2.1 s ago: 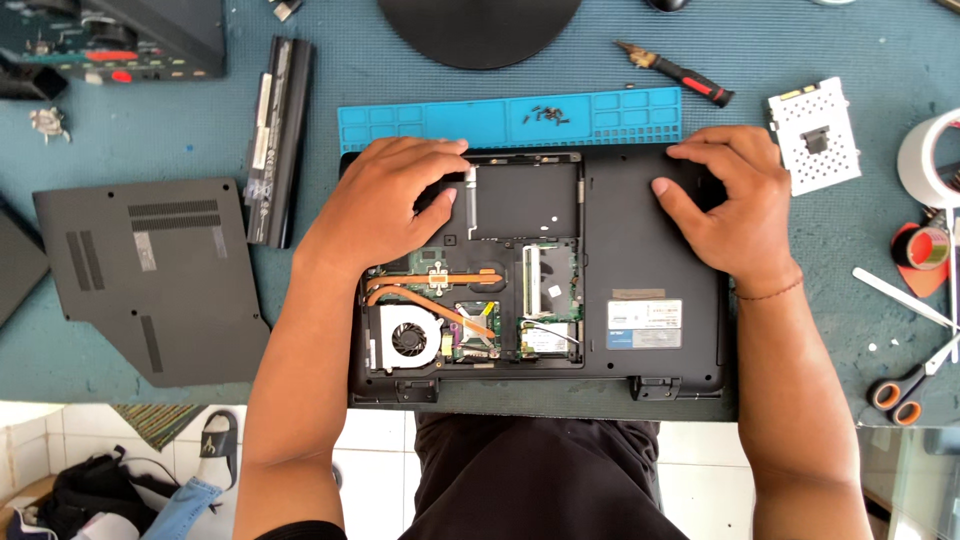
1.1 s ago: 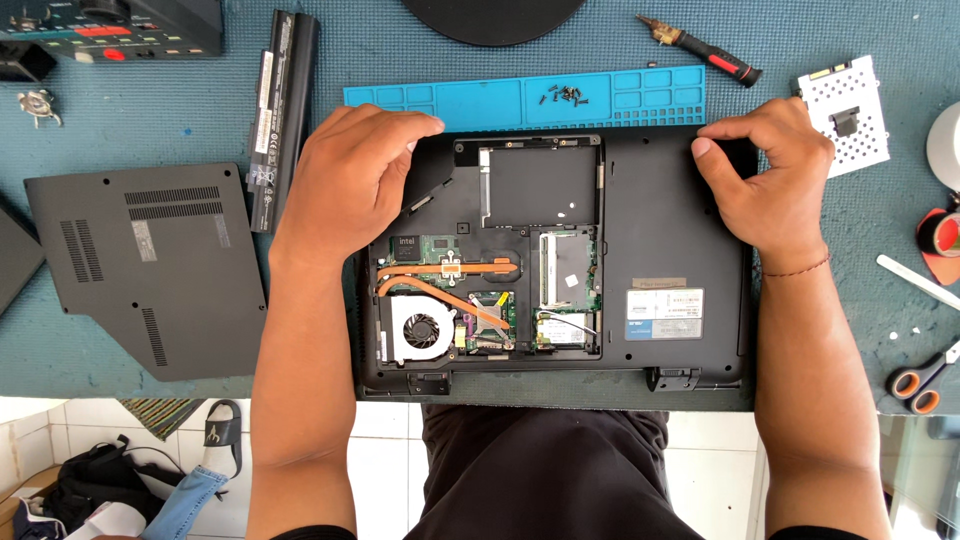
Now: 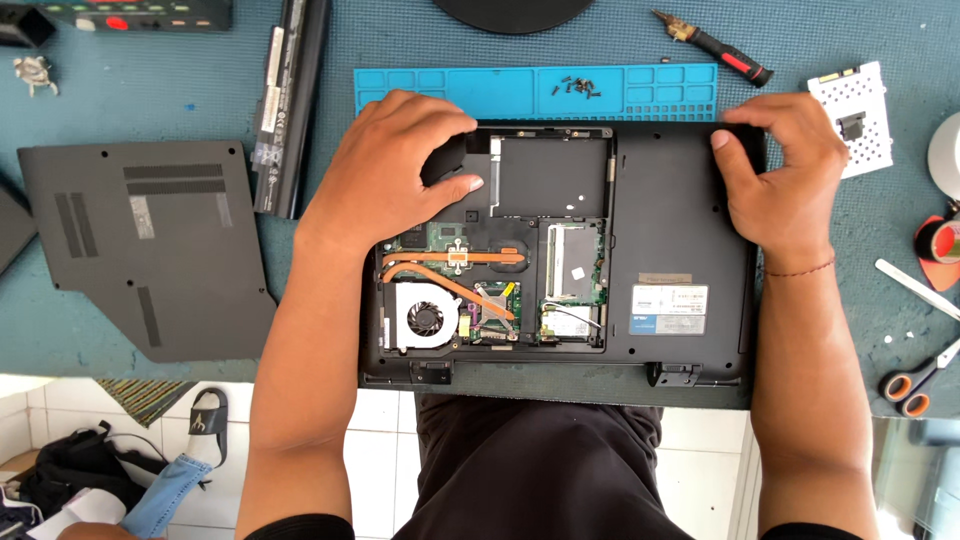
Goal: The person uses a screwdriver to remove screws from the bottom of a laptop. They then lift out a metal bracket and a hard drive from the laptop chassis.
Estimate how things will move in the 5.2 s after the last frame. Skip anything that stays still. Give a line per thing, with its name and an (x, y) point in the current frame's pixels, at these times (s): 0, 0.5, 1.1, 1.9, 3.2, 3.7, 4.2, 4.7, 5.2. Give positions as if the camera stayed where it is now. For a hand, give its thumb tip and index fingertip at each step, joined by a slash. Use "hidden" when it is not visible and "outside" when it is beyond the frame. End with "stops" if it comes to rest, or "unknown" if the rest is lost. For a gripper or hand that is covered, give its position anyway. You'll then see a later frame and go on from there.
black and red screwdriver: (717, 51) (719, 49) (576, 158) (553, 197) (906, 58) (845, 94) (720, 143) (689, 163) (706, 164)
left hand: (471, 184)/(471, 130) (474, 186)/(459, 121) (504, 179)/(503, 142) (505, 188)/(507, 190) (706, 73)/(698, 82) (570, 113)/(575, 97) (462, 178)/(467, 132) (466, 179)/(470, 137) (468, 191)/(472, 135)
right hand: (724, 128)/(727, 119) (724, 70)/(736, 55) (597, 172)/(593, 151) (569, 210)/(566, 201) (864, 104)/(873, 118) (860, 108)/(863, 113) (741, 146)/(749, 138) (710, 154)/(735, 141) (740, 141)/(769, 109)

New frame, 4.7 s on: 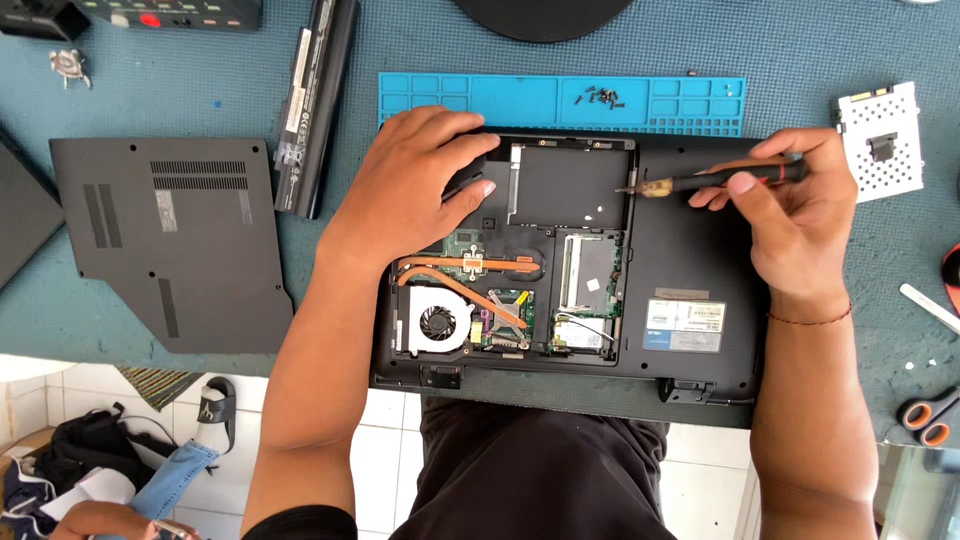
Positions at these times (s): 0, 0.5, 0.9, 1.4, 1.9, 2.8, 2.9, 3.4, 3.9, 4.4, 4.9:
black and red screwdriver: (714, 179) (732, 180) (726, 176) (722, 187) (730, 184) (727, 191) (729, 187) (734, 177) (735, 174) (732, 176) (647, 112)
left hand: (486, 185)/(492, 143) (487, 198)/(494, 142) (487, 197)/(494, 141) (488, 198)/(495, 143) (491, 205)/(496, 141) (491, 207)/(494, 148) (491, 206)/(493, 149) (480, 216)/(487, 152) (501, 331)/(544, 223) (523, 243)/(523, 138) (523, 222)/(516, 129)
right hand: (736, 171)/(763, 158) (768, 158)/(800, 127) (762, 164)/(779, 150) (734, 170)/(773, 148) (753, 156)/(786, 155) (748, 157)/(775, 165) (743, 159)/(780, 165) (743, 164)/(794, 167) (749, 162)/(794, 161) (739, 171)/(789, 158) (636, 102)/(698, 69)

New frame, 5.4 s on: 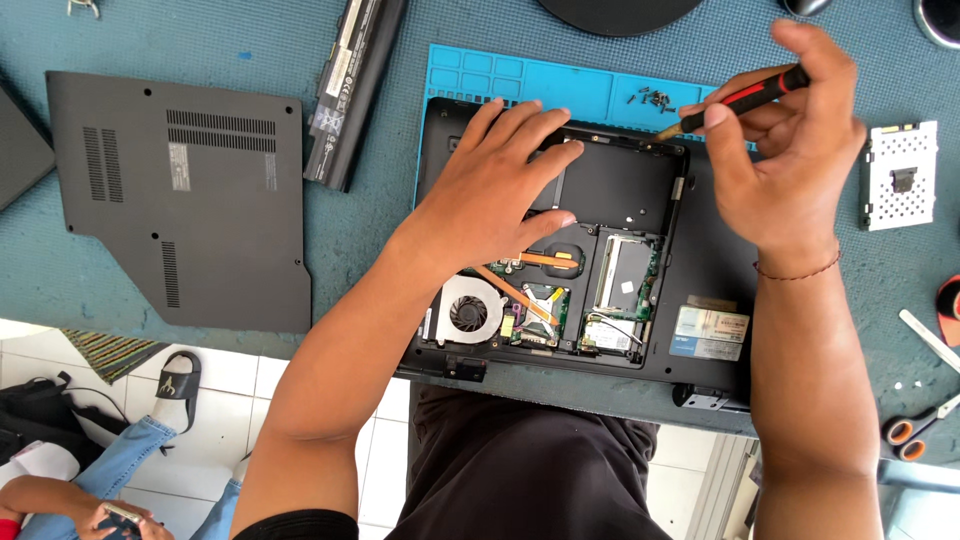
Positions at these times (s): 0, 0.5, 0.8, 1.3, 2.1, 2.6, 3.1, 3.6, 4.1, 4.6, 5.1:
black and red screwdriver: (735, 104) (701, 121) (698, 122) (700, 118) (705, 121) (714, 114) stops
right hand: (721, 98)/(780, 33) (672, 111)/(716, 78) (669, 117)/(706, 82) (676, 113)/(712, 70) (682, 122)/(712, 70) (703, 126)/(732, 45) (708, 118)/(746, 34) (704, 127)/(722, 51) (696, 126)/(723, 51) (691, 115)/(732, 42) (686, 109)/(733, 42)

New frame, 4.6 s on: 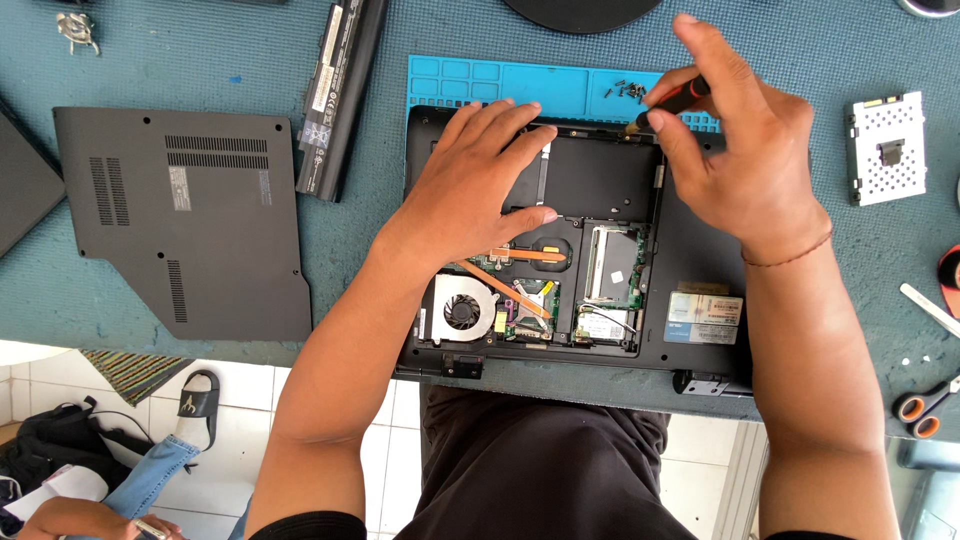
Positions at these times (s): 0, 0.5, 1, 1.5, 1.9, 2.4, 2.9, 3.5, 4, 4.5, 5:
black and red screwdriver: (677, 100) (677, 102) (681, 99) (686, 96) (677, 99) (672, 103) (676, 103) (667, 107) (659, 108) (683, 102) (677, 108)
left hand: (550, 212)/(551, 131) (550, 212)/(551, 131) (550, 212)/(551, 131) (549, 212)/(549, 127) (549, 217)/(550, 113) (445, 90)/(471, 70) (440, 79)/(463, 67) (549, 220)/(571, 168) (550, 225)/(566, 159) stops
right hand: (658, 102)/(686, 28) (652, 96)/(687, 28) (651, 91)/(694, 28) (653, 92)/(698, 57) (646, 103)/(680, 55) (669, 114)/(670, 79) (657, 103)/(672, 84) (656, 112)/(666, 88) (645, 98)/(672, 94) (659, 93)/(691, 69) (656, 104)/(676, 67)

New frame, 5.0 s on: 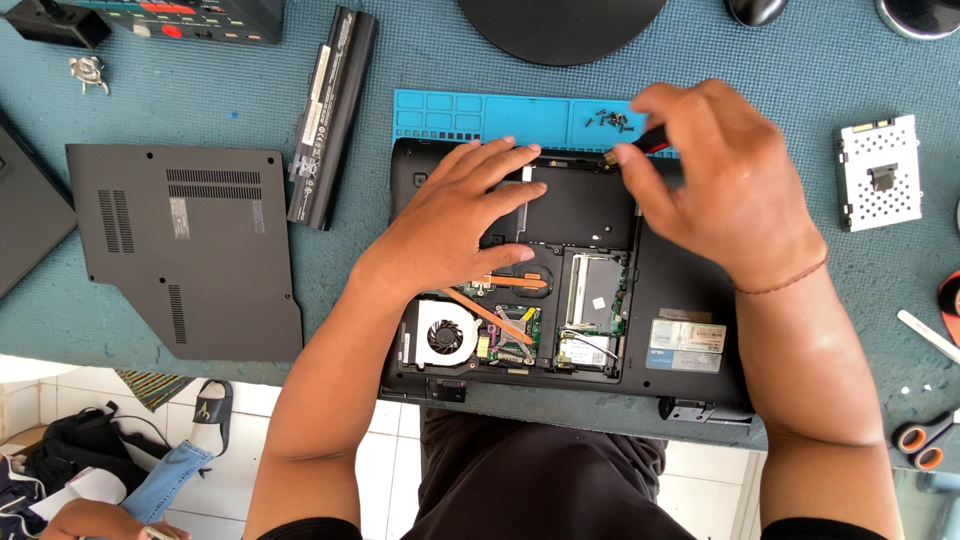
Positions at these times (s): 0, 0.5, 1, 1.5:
right hand: (626, 139)/(642, 106) (648, 154)/(633, 129) (648, 144)/(653, 132) (642, 132)/(669, 123)

